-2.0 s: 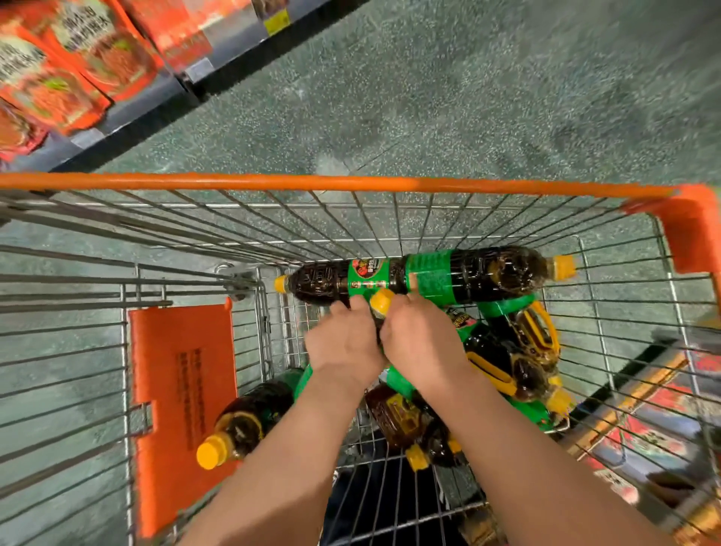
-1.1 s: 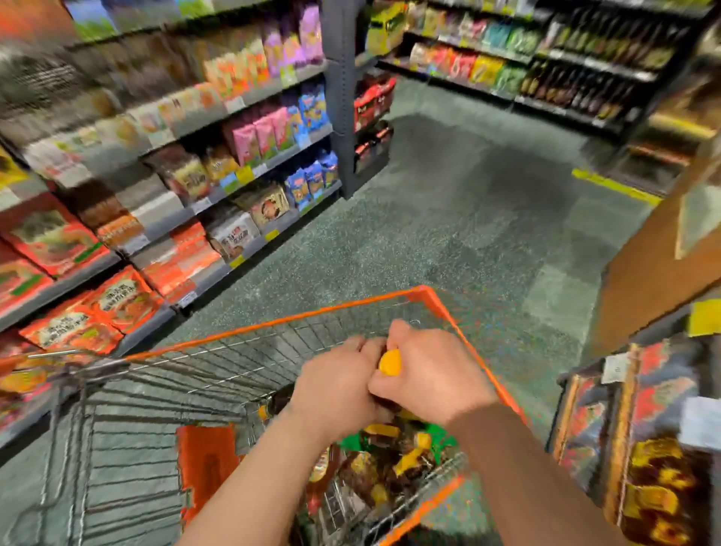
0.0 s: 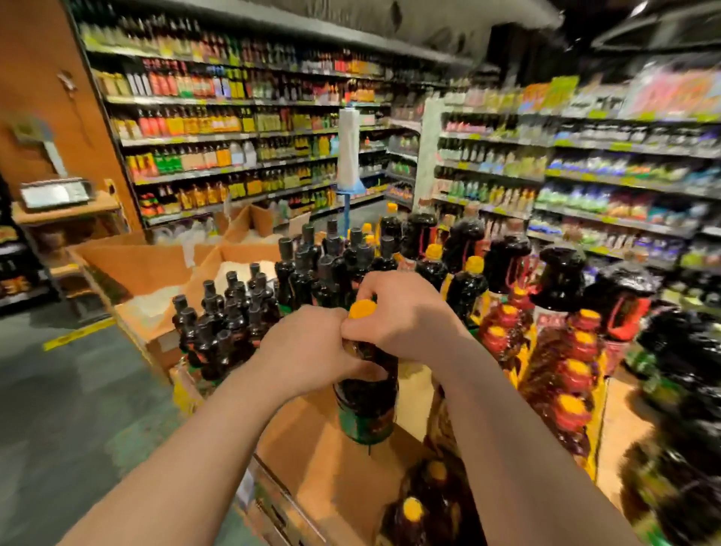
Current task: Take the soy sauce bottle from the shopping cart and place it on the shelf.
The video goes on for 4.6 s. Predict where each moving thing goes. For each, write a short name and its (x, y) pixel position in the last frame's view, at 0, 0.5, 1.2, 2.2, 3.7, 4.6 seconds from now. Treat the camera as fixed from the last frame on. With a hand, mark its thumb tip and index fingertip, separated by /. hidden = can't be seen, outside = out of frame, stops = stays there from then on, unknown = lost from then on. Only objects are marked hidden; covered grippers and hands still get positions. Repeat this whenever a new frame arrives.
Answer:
soy sauce bottle with green label and yellow cap: (366, 381) (403, 357) (422, 336) (445, 331) hidden hidden
left hand: (389, 371)/(353, 343) (425, 345)/(396, 324) (435, 325)/(423, 289) (452, 319)/(447, 290) outside outside
right hand: (343, 322)/(367, 311) (394, 291)/(417, 292) (420, 274)/(441, 282) (444, 276)/(466, 279) outside outside

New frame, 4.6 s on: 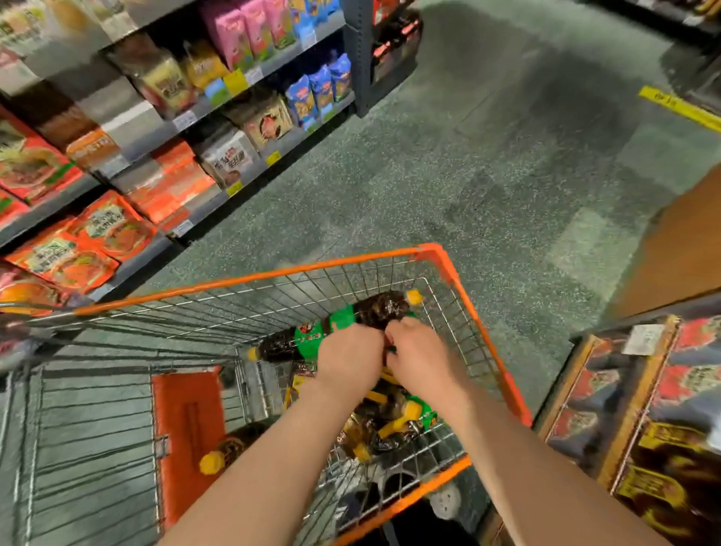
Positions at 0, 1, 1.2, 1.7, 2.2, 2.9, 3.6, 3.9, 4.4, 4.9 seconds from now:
soy sauce bottle with green label and yellow cap: hidden (356, 399) (357, 400) (426, 354) outside outside outside outside outside outside
left hand: (369, 348)/(372, 344) (366, 389)/(372, 389) (349, 389)/(355, 385) (431, 372)/(421, 354) outside unknown
right hand: (391, 348)/(390, 339) (409, 411)/(404, 410) (392, 407)/(395, 400) (465, 334)/(487, 351) outside unknown

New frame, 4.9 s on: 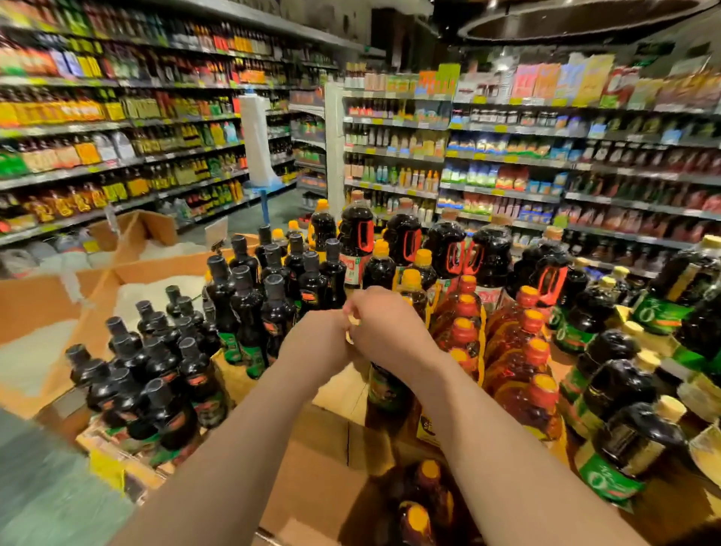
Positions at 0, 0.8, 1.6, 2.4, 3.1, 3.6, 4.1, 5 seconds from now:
soy sauce bottle with green label and yellow cap: hidden hidden hidden hidden hidden hidden outside (281, 320)
left hand: (355, 343)/(344, 345) outside outside outside unknown
right hand: (359, 316)/(349, 311) outside outside outside unknown

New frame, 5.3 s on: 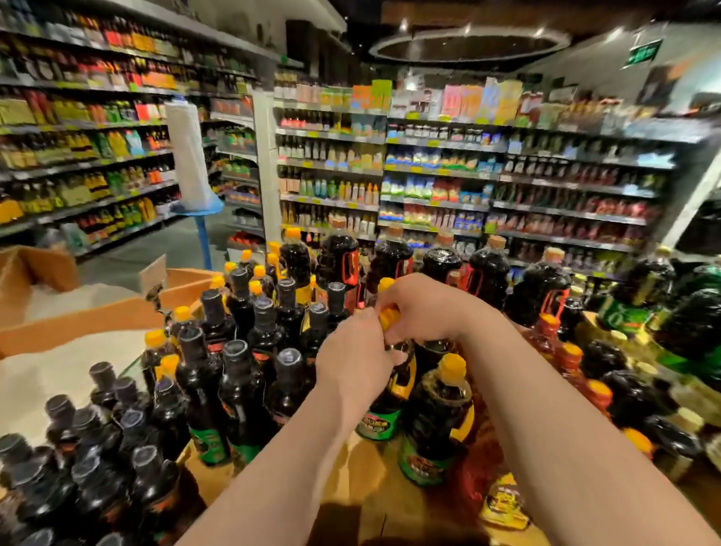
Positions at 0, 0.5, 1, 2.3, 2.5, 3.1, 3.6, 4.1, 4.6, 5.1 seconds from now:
soy sauce bottle with green label and yellow cap: (385, 383) (390, 357) (389, 357) hidden hidden hidden hidden hidden hidden hidden
left hand: (403, 346)/(375, 322) (391, 330)/(368, 307) (385, 328)/(368, 311) unknown
right hand: (383, 336)/(389, 330) (390, 311)/(386, 314) (384, 305)/(379, 305) unknown

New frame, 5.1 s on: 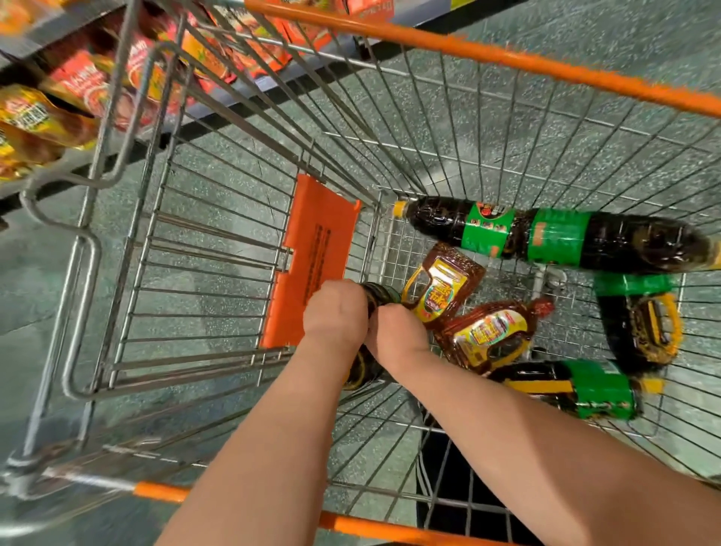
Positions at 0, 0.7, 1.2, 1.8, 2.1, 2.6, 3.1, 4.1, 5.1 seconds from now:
soy sauce bottle with green label and yellow cap: (367, 304) (557, 265) hidden hidden hidden hidden hidden hidden hidden
left hand: (340, 302)/(341, 294) outside unknown
right hand: (371, 322)/(376, 334) (668, 250)/(669, 287) unknown

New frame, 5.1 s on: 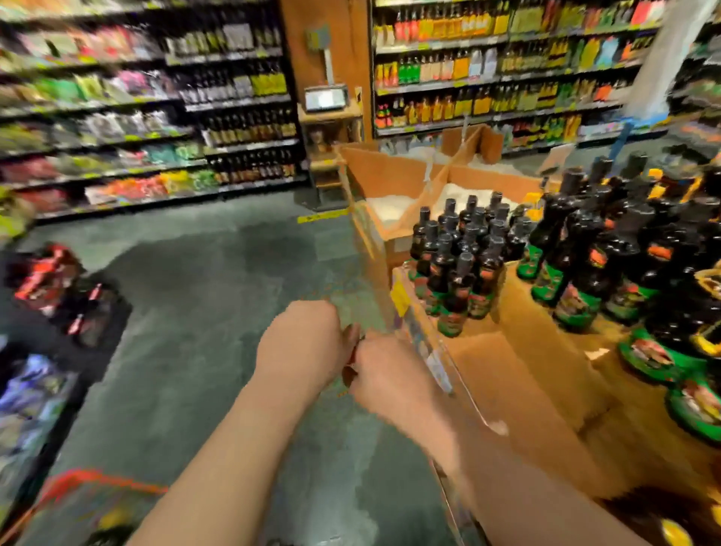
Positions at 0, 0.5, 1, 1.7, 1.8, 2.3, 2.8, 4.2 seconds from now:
soy sauce bottle with green label and yellow cap: outside outside outside outside outside outside outside (46, 529)
left hand: (357, 323)/(328, 332) outside outside outside outside outside outside outside
right hand: (350, 357)/(356, 350) outside outside outside outside outside outside outside/(30, 515)

